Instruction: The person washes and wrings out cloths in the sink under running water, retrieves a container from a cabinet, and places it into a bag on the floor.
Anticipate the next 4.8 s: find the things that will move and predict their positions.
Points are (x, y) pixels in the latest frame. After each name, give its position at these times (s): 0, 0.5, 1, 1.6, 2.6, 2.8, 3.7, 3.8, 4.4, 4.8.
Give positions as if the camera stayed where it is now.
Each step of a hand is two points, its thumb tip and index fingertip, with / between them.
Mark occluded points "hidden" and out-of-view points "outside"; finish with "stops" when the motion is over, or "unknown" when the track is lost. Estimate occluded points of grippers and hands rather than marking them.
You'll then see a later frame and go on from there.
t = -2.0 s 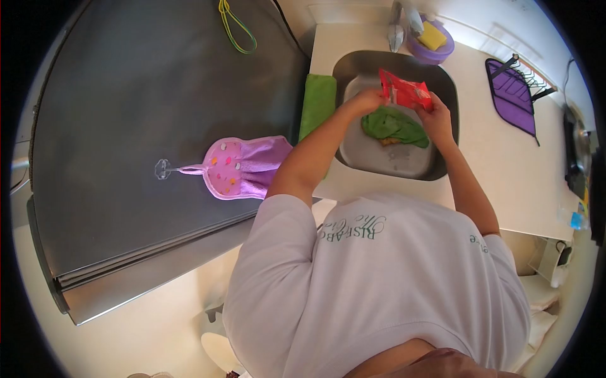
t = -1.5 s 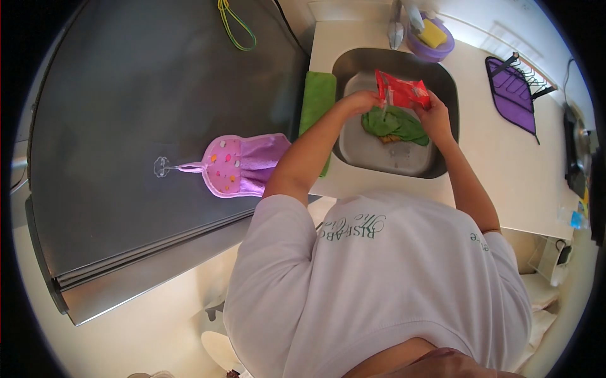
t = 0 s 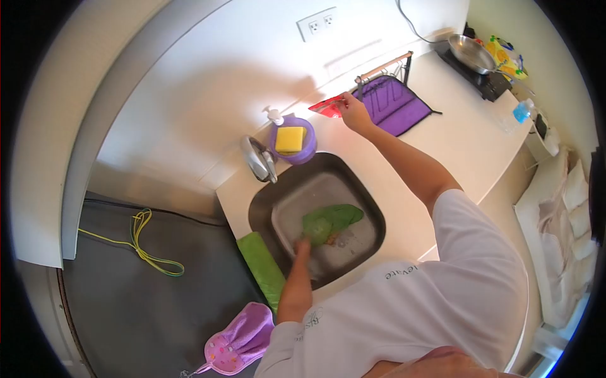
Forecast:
red detergent packet: (329, 107) (315, 104) stops
small green cloth: (329, 220) (328, 218) (290, 213) (297, 220) (327, 229) (319, 201) (319, 222) (322, 227) (307, 222) (323, 224)
left hand: (305, 235)/(298, 239) (304, 218)/(307, 223) (257, 220)/(271, 204) (291, 213)/(301, 209) (303, 212)/(317, 213) (305, 218)/(314, 221) (302, 214)/(311, 214) (310, 218)/(316, 217) (300, 211)/(312, 208) (306, 211)/(317, 209)
right hand: (336, 104)/(338, 99) (319, 171)/(318, 165) (321, 180)/(312, 195) (290, 229)/(288, 222) (308, 217)/(317, 213) (315, 168)/(308, 175) (307, 202)/(314, 202) (313, 215)/(320, 212) (298, 223)/(305, 219) (305, 210)/(311, 206)

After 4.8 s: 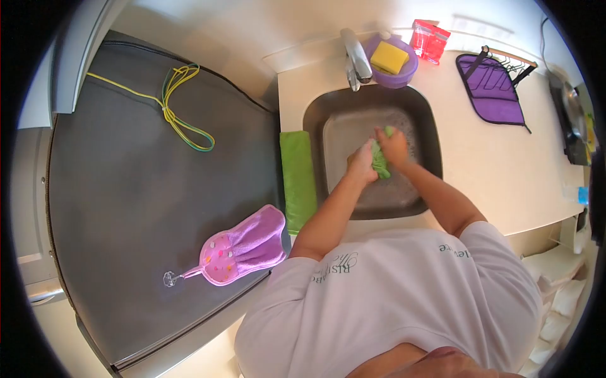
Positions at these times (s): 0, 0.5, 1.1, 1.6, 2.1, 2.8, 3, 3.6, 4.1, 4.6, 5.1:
small green cloth: (380, 158) (368, 143) (379, 146) (352, 136) (368, 146) (357, 144) (363, 137) (375, 127) (366, 128) (365, 136) (363, 131)
left hand: (371, 137)/(383, 140) (357, 132)/(370, 134) (368, 133)/(377, 137) (332, 121)/(352, 116) (338, 131)/(358, 128) (350, 128)/(360, 129) (358, 120)/(365, 119) (367, 109)/(365, 107) (356, 101)/(360, 104) (382, 137)/(385, 130) (363, 120)/(373, 120)
right hand: (372, 135)/(379, 134) (361, 140)/(365, 136) (381, 116)/(386, 125) (382, 141)/(380, 128) (387, 124)/(377, 129) (349, 93)/(345, 90) (348, 82)/(343, 83) (374, 91)/(378, 91) (372, 111)/(358, 123) (351, 138)/(359, 132) (352, 132)/(356, 124)

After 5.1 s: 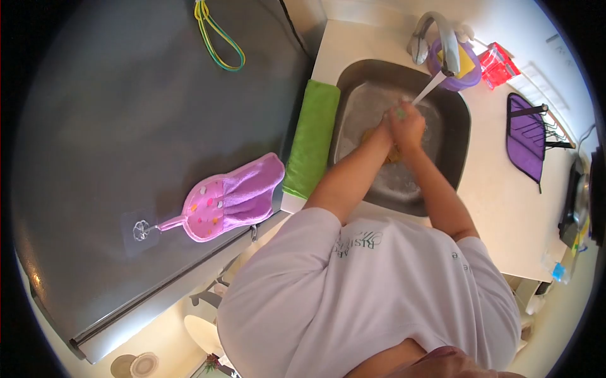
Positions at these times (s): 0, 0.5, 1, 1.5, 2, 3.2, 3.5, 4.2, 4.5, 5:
small green cloth: (401, 114) (400, 108) (402, 113) (403, 118) (412, 114) (404, 106) (407, 116) (397, 105) (412, 121) (408, 124)
left hand: (402, 102)/(413, 108) (405, 99)/(415, 104) (406, 98)/(414, 103) (419, 105)/(417, 96) (418, 101)/(421, 105) (403, 98)/(412, 105) (399, 95)/(410, 102) (400, 102)/(408, 105) (412, 98)/(420, 103) (412, 104)/(419, 111)
right hand: (392, 111)/(399, 105) (392, 107)/(399, 100) (394, 103)/(400, 101) (419, 91)/(414, 99) (436, 91)/(422, 94) (396, 103)/(404, 100) (411, 96)/(407, 97) (389, 106)/(394, 104) (419, 92)/(422, 95) (418, 91)/(423, 93)

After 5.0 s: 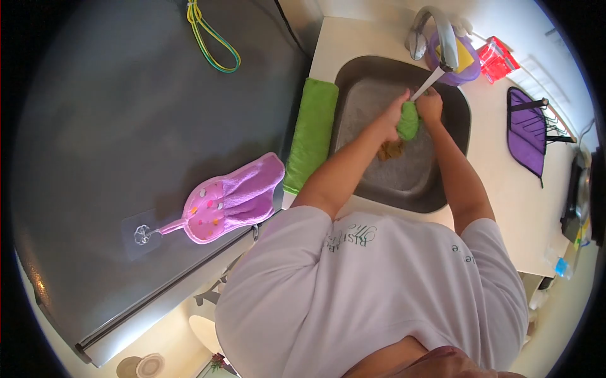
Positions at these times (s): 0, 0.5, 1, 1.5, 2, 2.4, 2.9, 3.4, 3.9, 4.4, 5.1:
small green cloth: (408, 120) (404, 120) (403, 108) (415, 112) (410, 117) (408, 125) (409, 115) (420, 108) (410, 105) (403, 106) (412, 108)
left hand: (411, 100)/(419, 107) (415, 98)/(420, 102) (392, 89)/(404, 94) (410, 86)/(423, 95) (406, 95)/(418, 102) (408, 95)/(420, 102) (411, 94)/(420, 102) (418, 118)/(410, 112) (429, 77)/(429, 78) (402, 94)/(413, 103) (407, 80)/(422, 87)
right hand: (417, 87)/(422, 89) (410, 77)/(408, 81) (410, 93)/(406, 95) (424, 96)/(423, 98) (414, 93)/(418, 90) (404, 94)/(411, 90) (421, 98)/(427, 95) (438, 80)/(436, 80) (418, 96)/(401, 97) (398, 103)/(404, 99) (418, 85)/(420, 89)

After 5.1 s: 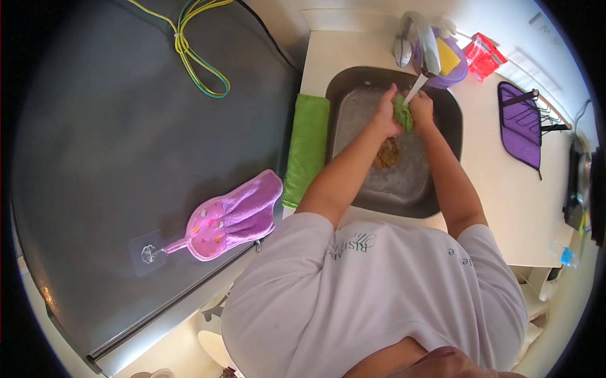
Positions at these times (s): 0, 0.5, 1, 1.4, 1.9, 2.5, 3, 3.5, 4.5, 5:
small green cloth: (403, 114) (408, 119) (402, 123) (400, 114) (408, 106) (411, 111) (404, 128) (496, 162) (498, 168) (498, 168)
mustard yellow cloth: (386, 154) (386, 154) (386, 154) (386, 154) (386, 154) (386, 154) (386, 154) (383, 153) (411, 117) (411, 108)
left hand: (396, 88)/(410, 93) (404, 97)/(414, 102) (400, 101)/(409, 107) (384, 125)/(371, 108) (395, 92)/(403, 92) (427, 100)/(422, 101) (400, 107)/(400, 109) (400, 137)/(395, 135) (403, 98)/(412, 102) (399, 96)/(409, 98)
right hand: (408, 91)/(410, 94) (414, 93)/(416, 94) (405, 96)/(411, 95) (412, 98)/(419, 92) (440, 102)/(430, 102) (398, 122)/(397, 123) (398, 137)/(405, 132) (491, 150)/(512, 136) (406, 99)/(407, 99) (399, 98)/(401, 100)

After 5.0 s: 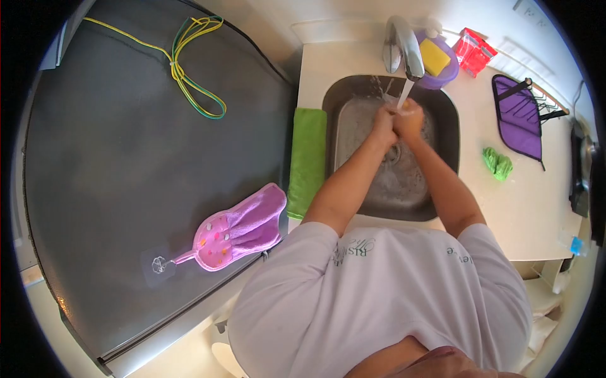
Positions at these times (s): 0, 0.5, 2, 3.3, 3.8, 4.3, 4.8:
mustard yellow cloth: (398, 113) (390, 117) hidden (387, 115) (398, 118) (393, 125) (398, 117)
left hand: (393, 101)/(403, 103) (364, 113)/(359, 116) (392, 108)/(402, 112) (372, 90)/(391, 98) (393, 128)/(387, 124) (393, 100)/(402, 106) (364, 101)/(379, 106)
right hand: (393, 104)/(395, 105) (425, 102)/(427, 104) (388, 111)/(393, 109) (414, 103)/(410, 111) (408, 84)/(409, 96) (411, 96)/(410, 104) (424, 96)/(408, 101)

